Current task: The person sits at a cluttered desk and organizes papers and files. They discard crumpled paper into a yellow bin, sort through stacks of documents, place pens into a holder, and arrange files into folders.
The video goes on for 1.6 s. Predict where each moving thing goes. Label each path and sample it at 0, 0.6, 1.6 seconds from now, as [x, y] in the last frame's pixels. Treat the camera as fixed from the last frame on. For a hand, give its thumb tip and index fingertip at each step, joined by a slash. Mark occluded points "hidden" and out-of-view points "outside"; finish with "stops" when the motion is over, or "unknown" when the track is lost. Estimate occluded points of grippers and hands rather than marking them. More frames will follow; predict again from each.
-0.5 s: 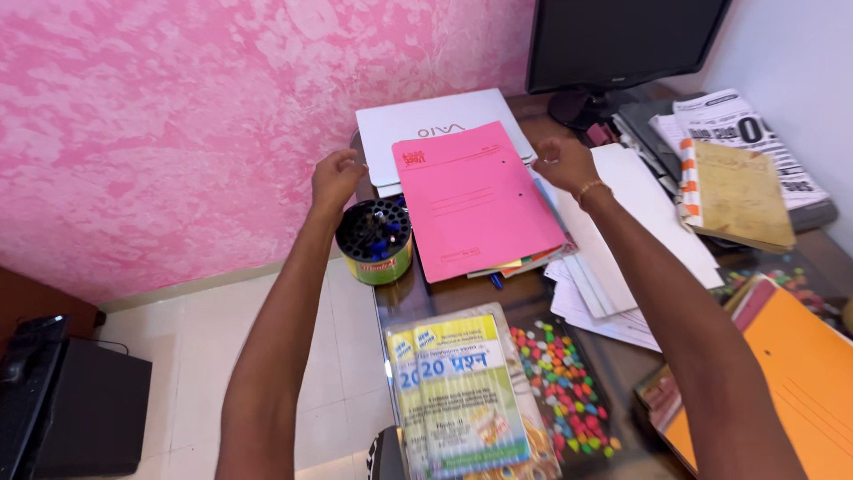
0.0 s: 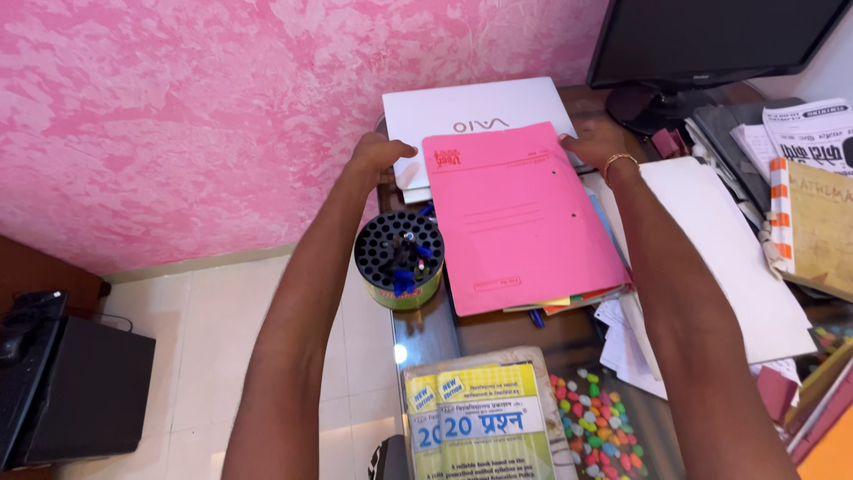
white Sony VAIO laptop: [480, 128] [475, 126] outside
left hand: [413, 153]/[404, 149] [405, 156]/[395, 157] outside
right hand: [560, 139]/[582, 130] [551, 131]/[562, 139] outside

